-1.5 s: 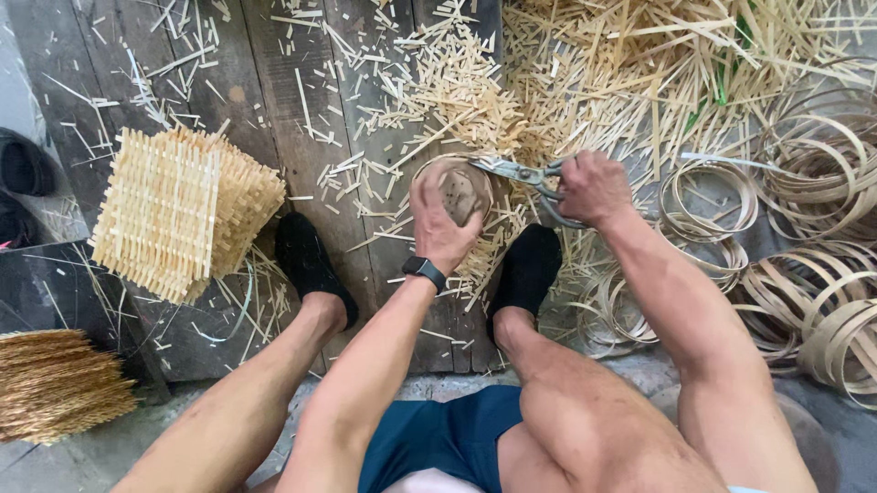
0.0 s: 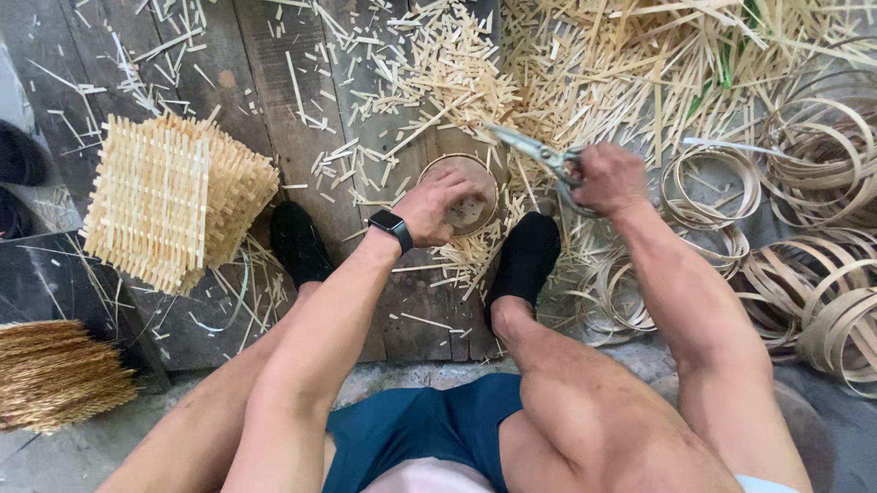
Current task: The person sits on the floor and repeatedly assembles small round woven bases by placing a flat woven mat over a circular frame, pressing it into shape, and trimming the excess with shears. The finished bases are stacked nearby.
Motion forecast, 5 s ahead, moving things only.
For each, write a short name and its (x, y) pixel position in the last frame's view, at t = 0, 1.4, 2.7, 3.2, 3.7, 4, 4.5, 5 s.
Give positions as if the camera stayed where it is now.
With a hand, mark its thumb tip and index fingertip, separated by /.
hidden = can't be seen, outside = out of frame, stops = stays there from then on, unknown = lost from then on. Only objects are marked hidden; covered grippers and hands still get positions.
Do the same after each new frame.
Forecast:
metal shears: (551, 159) (611, 125) stops
round wooden mold with block handle: (462, 197) (457, 196) (454, 201) (486, 196) (456, 198) (434, 180) (435, 190) (435, 190)
round woven bamboo base: (458, 193) (458, 199) (439, 200) hidden hidden hidden hidden hidden
woven bamboo mat: (148, 201) (148, 201) (148, 201) (148, 201) (148, 201) (148, 201) (143, 202) (357, 145)
left hand: (455, 228)/(480, 187) (426, 196)/(437, 199) (425, 163)/(428, 173) outside (456, 180)/(458, 179) (370, 156)/(351, 131) (202, 226)/(159, 200) (369, 199)/(368, 178)
right hand: (576, 172)/(590, 166) (491, 198)/(497, 203) (493, 201)/(477, 198) (528, 195)/(503, 206) (500, 180)/(477, 179) (473, 187)/(470, 189) (491, 188)/(485, 198) (534, 162)/(511, 172)

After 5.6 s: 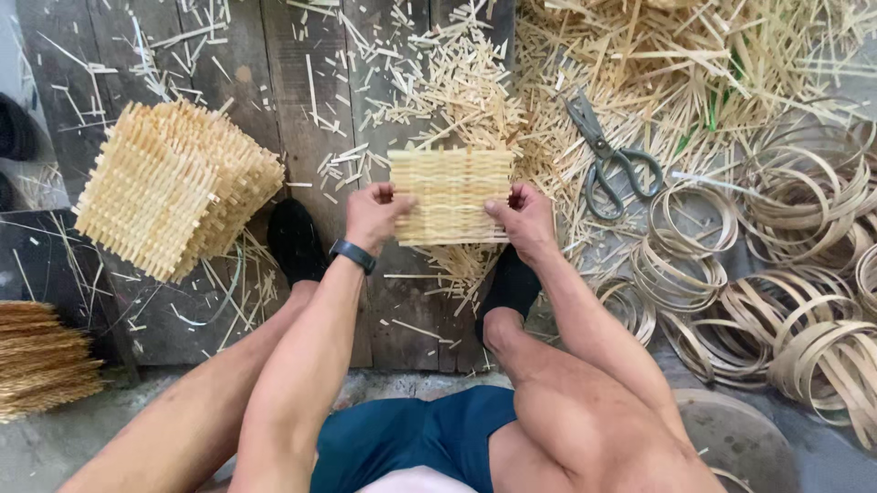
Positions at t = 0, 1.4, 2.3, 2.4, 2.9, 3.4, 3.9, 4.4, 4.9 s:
woven bamboo mat: (451, 197) (452, 190) (450, 215) stops
thin bamboo strip ring: hidden hidden (718, 206) (708, 247) (561, 304) (521, 330) (488, 223) (452, 219) (464, 227)
left hand: (413, 200)/(404, 189) (443, 229)/(439, 231) (506, 270)/(507, 269) (503, 233)/(511, 234) (513, 234)/(527, 244) (477, 194)/(475, 249) (283, 119)/(330, 136) (385, 160)/(395, 176) (430, 167)/(413, 188)
right hand: (488, 205)/(495, 194) (459, 149)/(459, 141) (678, 241)/(666, 240) (644, 267)/(631, 262) (556, 287)/(572, 260) (485, 279)/(491, 276) (480, 239)/(505, 244) (517, 190)/(501, 188) (501, 166)/(525, 200)

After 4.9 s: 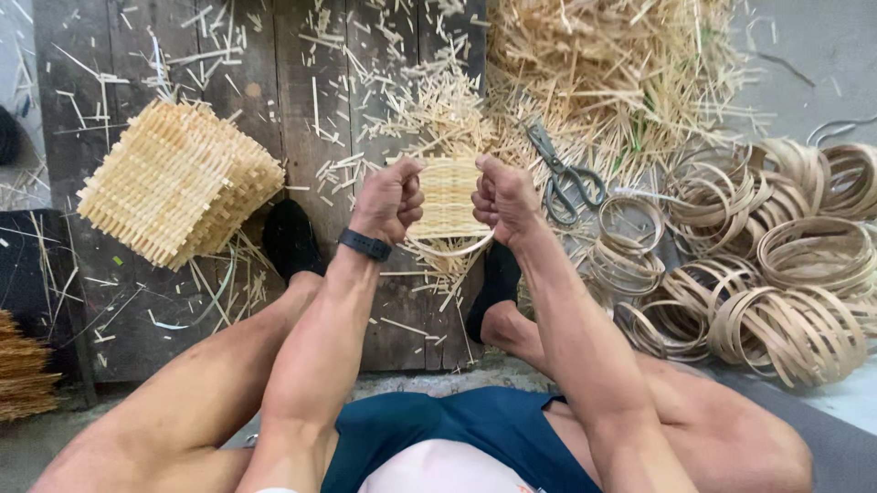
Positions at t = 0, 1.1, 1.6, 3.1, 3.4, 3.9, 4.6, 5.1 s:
woven bamboo mat: (447, 199) (447, 199) (447, 199) (447, 199) (447, 199) (433, 198) (429, 199) (425, 199)
thin bamboo strip ring: (449, 212) (441, 205) (430, 205) (420, 201) (416, 212) (430, 206) (425, 205) (420, 207)
left hand: (419, 162)/(405, 180) (405, 200)/(401, 194) (393, 204)/(376, 192) (382, 197)/(376, 192) (381, 200)/(375, 194) (413, 170)/(412, 170) (415, 164)/(411, 169) (386, 179)/(377, 179)
right hand: (479, 160)/(500, 187) (475, 201)/(479, 196) (465, 202)/(475, 195) (453, 192)/(457, 189) (451, 190)/(458, 191) (421, 243)/(416, 256) (448, 174)/(457, 190) (394, 162)/(407, 167)

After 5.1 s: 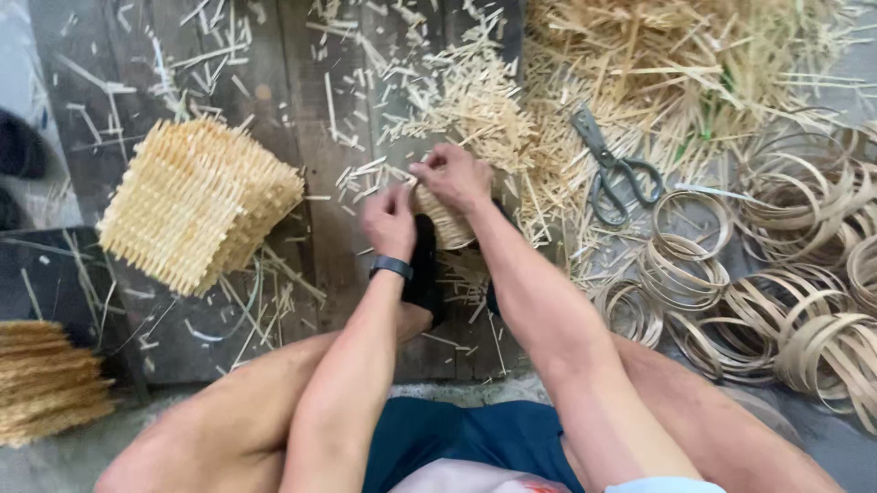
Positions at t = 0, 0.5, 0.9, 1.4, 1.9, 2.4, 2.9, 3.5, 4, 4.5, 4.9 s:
metal shears: (610, 166) (610, 166) (590, 171) (591, 176) (522, 196) (531, 187) (539, 184) (528, 182) stops
round wooden mold with block handle: hidden hidden (438, 202) (442, 174) (462, 188) (473, 192) (475, 191) (480, 203) (472, 196) stops
woven bamboo mat: (444, 215) (445, 202) (440, 211) (445, 172) (461, 185) (470, 188) (472, 188) (474, 196) stops
left hand: (406, 186)/(398, 185) (445, 186)/(432, 162) (423, 245)/(434, 228) (448, 197)/(450, 157) (488, 209)/(439, 172) (478, 220)/(465, 166) (481, 219)/(465, 167) (469, 226)/(485, 181) (493, 219)/(482, 182) (484, 224)/(489, 186) (487, 220)/(460, 171)
right hand: (413, 169)/(428, 171) (576, 133)/(586, 121) (595, 213)/(611, 192) (578, 208)/(597, 200) (543, 216)/(563, 202) (559, 196)/(572, 191) (560, 193)/(578, 190) (552, 199)/(572, 183) (555, 193)/(566, 182) stops

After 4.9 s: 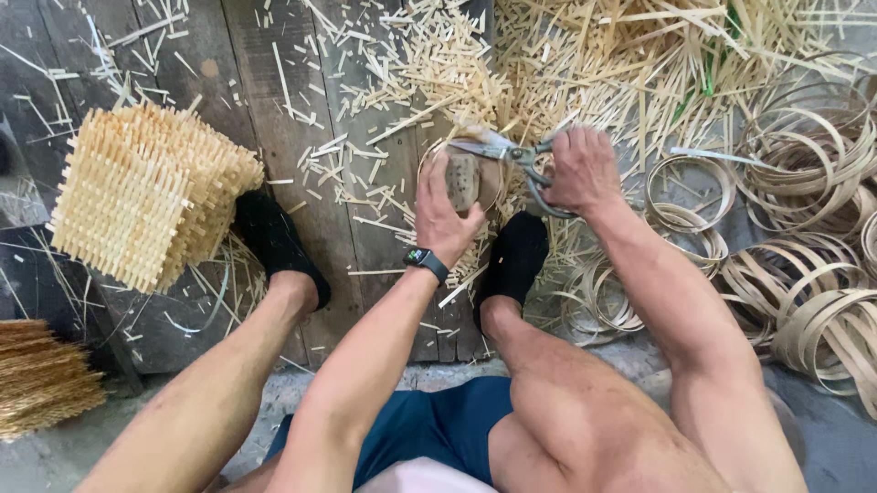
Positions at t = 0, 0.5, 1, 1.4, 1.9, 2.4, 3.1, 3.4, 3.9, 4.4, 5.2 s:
metal shears: (518, 155) (534, 164) (526, 165) (608, 129) stops
round wooden mold with block handle: (462, 179) (461, 182) (464, 191) (461, 194) (466, 209) (459, 188) (471, 201) (471, 189) (487, 185) (475, 193) (441, 183)
woven bamboo mat: (459, 177) (458, 182) (462, 191) (461, 194) (466, 202) (459, 191) (461, 178) (461, 164) (410, 161) hidden hidden
left hand: (472, 205)/(439, 153) (455, 207)/(456, 155) (443, 210)/(475, 170) (444, 172)/(429, 139) (456, 170)/(454, 164) (434, 210)/(439, 211) (454, 187)/(451, 170) (451, 165)/(455, 157) (383, 109)/(388, 136) (414, 102)/(418, 108) (201, 235)/(89, 176)
right hand: (556, 165)/(568, 155) (563, 173)/(578, 164) (559, 177)/(573, 168) (592, 173)/(630, 147) (490, 194)/(492, 190) (490, 195)/(490, 205) (460, 201)/(481, 184) (464, 190)/(480, 183) (518, 187)/(496, 165) (506, 195)/(485, 178) (480, 190)/(477, 193)

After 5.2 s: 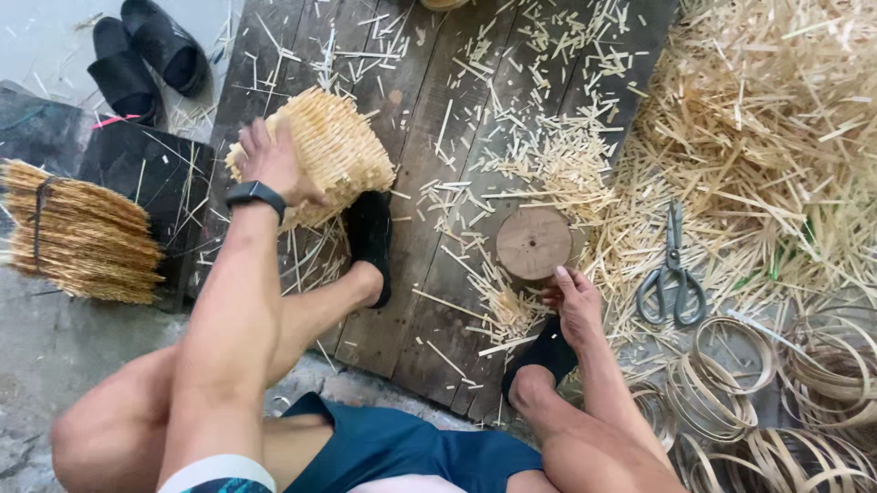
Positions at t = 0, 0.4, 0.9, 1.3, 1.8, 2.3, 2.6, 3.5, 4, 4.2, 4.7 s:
metal shears: (673, 268) (673, 268) (691, 273) (695, 282) stops
woven bamboo mat: (299, 153) (301, 156) (535, 183) (554, 252) (554, 255) (561, 260) stops
thin bamboo strip ring: hidden hidden hidden (756, 367) (756, 367) (785, 378) (785, 378) (590, 397) (560, 396) (569, 296) (559, 325)
left hand: (333, 196)/(287, 116) (282, 153)/(286, 135) (494, 229)/(523, 212) (514, 274)/(511, 242) (499, 247)/(494, 238) (478, 229)/(466, 213) (465, 217)/(457, 206) (591, 253)/(574, 308) (568, 236)/(567, 291) (528, 205)/(549, 234) (546, 228)/(523, 245)
right hand: (559, 269)/(553, 271) (550, 299)/(586, 271) (676, 272)/(703, 280) (572, 270)/(577, 263) (574, 268)/(580, 260) (710, 357)/(738, 361) (734, 374)/(737, 373) (586, 332)/(592, 320) (570, 306)/(567, 298) (650, 269)/(625, 267) (636, 273)/(633, 318)

